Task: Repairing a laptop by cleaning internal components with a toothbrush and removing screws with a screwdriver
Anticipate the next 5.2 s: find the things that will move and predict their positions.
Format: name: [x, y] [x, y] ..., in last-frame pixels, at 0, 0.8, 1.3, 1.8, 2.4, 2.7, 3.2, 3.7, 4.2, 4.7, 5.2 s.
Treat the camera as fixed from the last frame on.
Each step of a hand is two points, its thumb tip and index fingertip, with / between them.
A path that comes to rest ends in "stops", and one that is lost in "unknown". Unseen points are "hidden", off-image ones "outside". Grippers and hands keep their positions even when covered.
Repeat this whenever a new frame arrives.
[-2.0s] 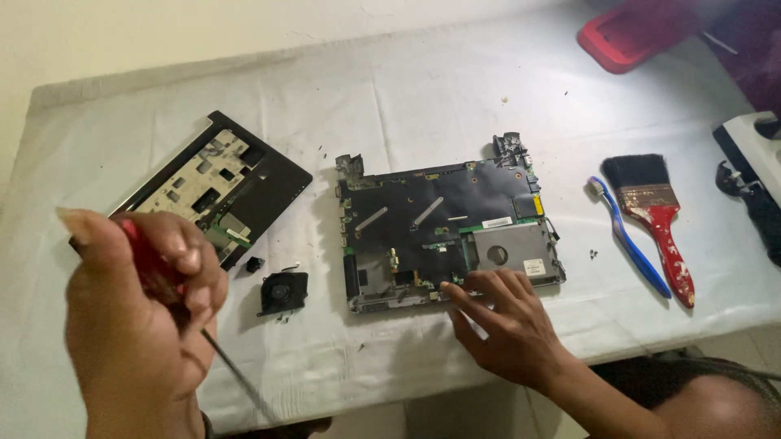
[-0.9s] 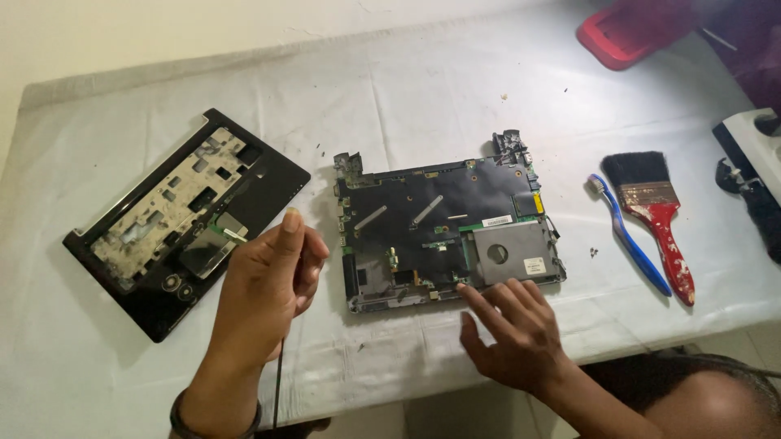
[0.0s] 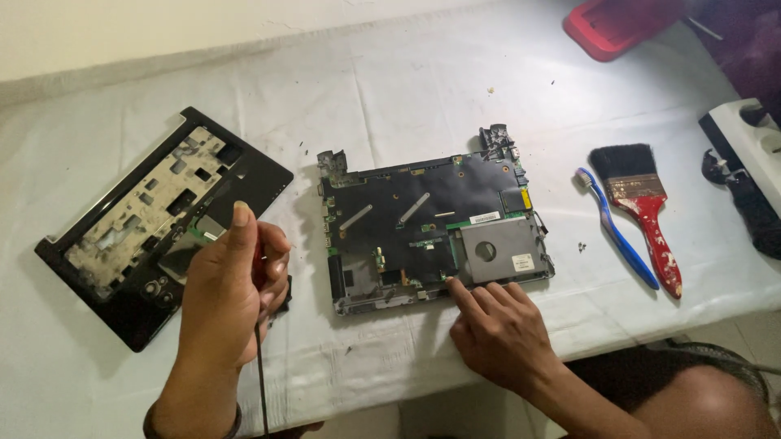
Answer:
red-handled screwdriver: [257, 320] [266, 320] [268, 322] [266, 322] [263, 324] [262, 323] [225, 285] [262, 254] [358, 237] [455, 150] [465, 124]
left hand: [240, 210]/[283, 250] [254, 210]/[295, 252] [255, 212]/[295, 251] [253, 211]/[292, 252] [246, 211]/[288, 254] [246, 211]/[289, 251] [126, 212]/[216, 230] [139, 196]/[216, 205] [334, 223]/[336, 219] [478, 140]/[480, 133] [502, 108]/[473, 117]
right hand: [462, 312]/[449, 283] [464, 300]/[449, 282] [468, 310]/[451, 282] [461, 310]/[446, 284] [448, 326]/[416, 284] [443, 323]/[418, 286] [466, 301]/[443, 275] [501, 260]/[483, 249] [439, 254]/[433, 236] [437, 219]/[454, 231] [439, 207]/[439, 216]

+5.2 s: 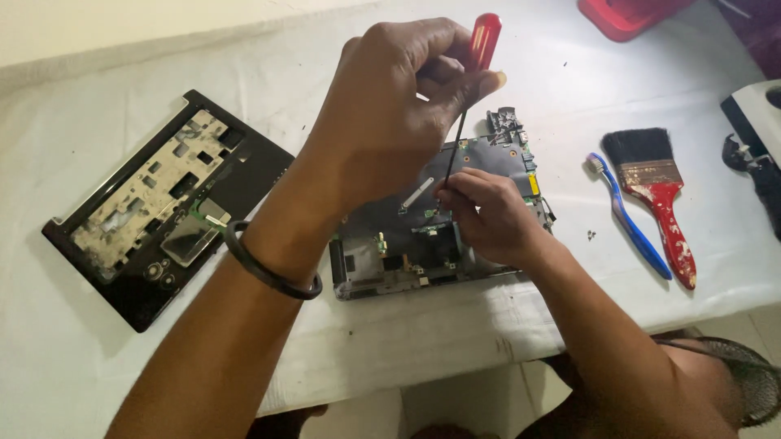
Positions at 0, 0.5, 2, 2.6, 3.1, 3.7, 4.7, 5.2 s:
red-handled screwdriver: [467, 100] [458, 105] [445, 114] [462, 97] [479, 100] [478, 91] [435, 139] [454, 178]
left hand: [504, 77]/[474, 88] [488, 82]/[462, 90] [484, 80]/[439, 76] [543, 100]/[436, 89] [541, 102]/[513, 20] [542, 98]/[463, 77] [518, 34]/[387, 106] [453, 79]/[439, 105]
right hand: [442, 190]/[442, 200] [440, 192]/[439, 203] [435, 199]/[450, 211] [437, 208]/[438, 210] [442, 208]/[436, 200] [437, 210]/[441, 211] [496, 192]/[485, 177] [493, 194]/[484, 182]

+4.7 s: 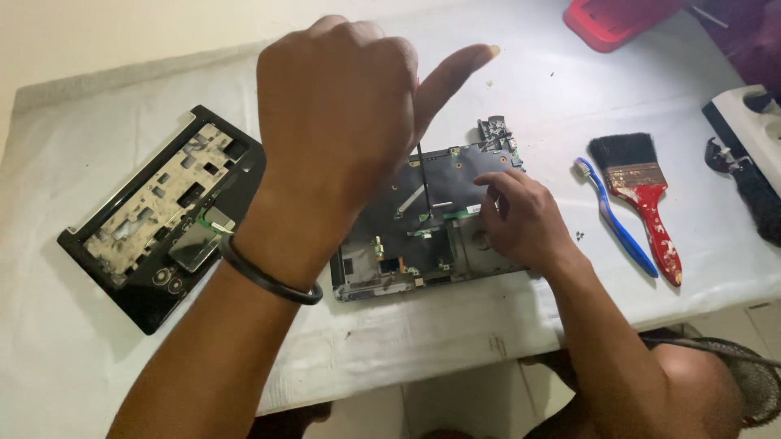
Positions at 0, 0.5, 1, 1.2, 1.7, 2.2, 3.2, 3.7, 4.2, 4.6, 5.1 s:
red-handled screwdriver: [419, 146] [437, 182] [420, 137] [418, 137] [427, 125] [428, 116] [188, 172] [241, 181] [402, 185] [580, 109] [627, 88]
left hand: [489, 51]/[374, 117] [431, 92]/[421, 115] [463, 52]/[370, 122] [465, 40]/[358, 118] [433, 88]/[419, 89] [434, 62]/[420, 56] [78, 176]/[102, 177] [154, 183]/[165, 180] [348, 214]/[296, 152] [389, 262]/[383, 217] [383, 270]/[374, 216]
right hand: [485, 196]/[475, 183] [483, 198]/[474, 187] [421, 221]/[434, 219] [421, 218]/[437, 218] [424, 216]/[436, 216] [435, 206]/[444, 210] [353, 330]/[353, 330] [406, 276]/[411, 231] [500, 233]/[492, 228] [540, 207]/[533, 219] [547, 202]/[533, 207]

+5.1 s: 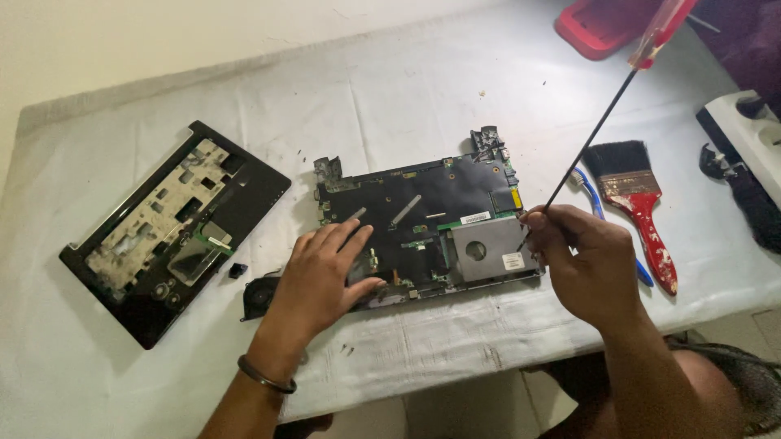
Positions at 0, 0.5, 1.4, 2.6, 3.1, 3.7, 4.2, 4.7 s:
red-handled screwdriver: [614, 102] [595, 101] [593, 100] [591, 99] [581, 103] [564, 106] [558, 110] [556, 107]
left hand: [379, 282]/[370, 228] [381, 274]/[379, 244] [381, 274]/[376, 255] [449, 332]/[436, 275] [453, 330]/[437, 275] [465, 340]/[442, 274] [421, 323]/[402, 283] [452, 337]/[407, 279]
right hand: [538, 214]/[525, 219] [532, 223]/[525, 226] [532, 224]/[527, 227] [535, 222]/[528, 218] [531, 225]/[524, 222] [523, 226]/[516, 225] stops

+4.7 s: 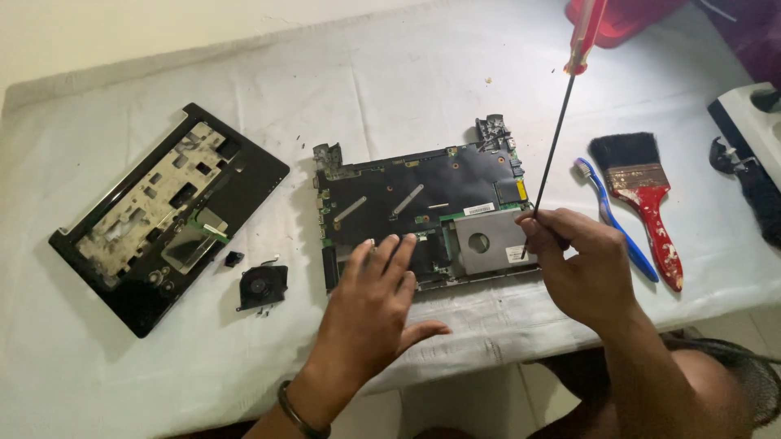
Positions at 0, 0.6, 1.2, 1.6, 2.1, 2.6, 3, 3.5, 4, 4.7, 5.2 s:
red-handled screwdriver: [567, 95] [555, 101] [548, 98] [544, 101] [468, 141] [353, 238] [180, 181] [217, 174] [224, 172] [258, 141] [267, 139]
left hand: [452, 331]/[407, 271] [342, 238]/[340, 204] [330, 241]/[321, 228] [321, 237]/[324, 223] [354, 232]/[341, 193] [373, 268]/[385, 269] [228, 186]/[233, 183] [247, 187]/[254, 187] [255, 187]/[257, 186] [277, 160]/[276, 178] [286, 158]/[284, 174]
right hand: [529, 223]/[519, 222] [520, 227]/[512, 224] [516, 227]/[508, 224] [514, 229]/[506, 226] [468, 254]/[464, 262] [420, 310]/[415, 303] [435, 297]/[423, 274] [437, 296]/[425, 276] [436, 299]/[425, 277] [437, 298]/[424, 275] [355, 154]/[354, 136]

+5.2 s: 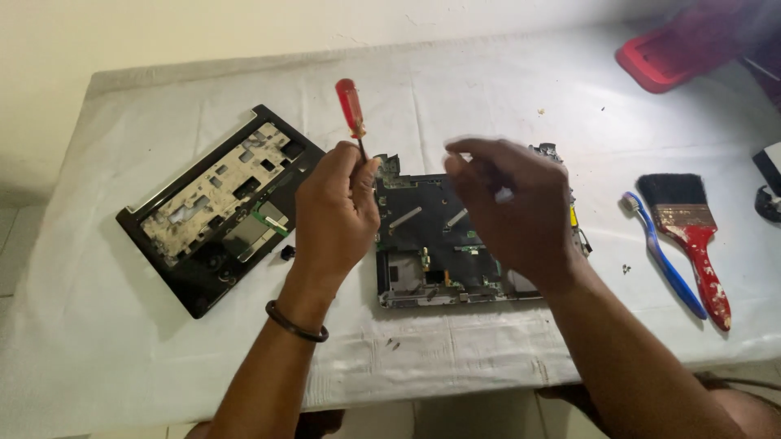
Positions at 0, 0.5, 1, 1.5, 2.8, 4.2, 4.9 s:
red-handled screwdriver: [360, 141] [367, 135] [364, 136] [340, 138] [368, 126] [370, 151] [380, 152]
left hand: [374, 160]/[368, 175] [373, 156]/[367, 174] [376, 162]/[381, 159] [380, 161]/[352, 182] [383, 170]/[385, 164] [395, 178]/[386, 179] [406, 182]/[399, 180]
right hand: [451, 161]/[449, 146] [326, 82]/[365, 97] [401, 149]/[419, 54] [483, 315]/[477, 277] [381, 207]/[377, 199] [396, 204]/[393, 183] [389, 212]/[399, 210]

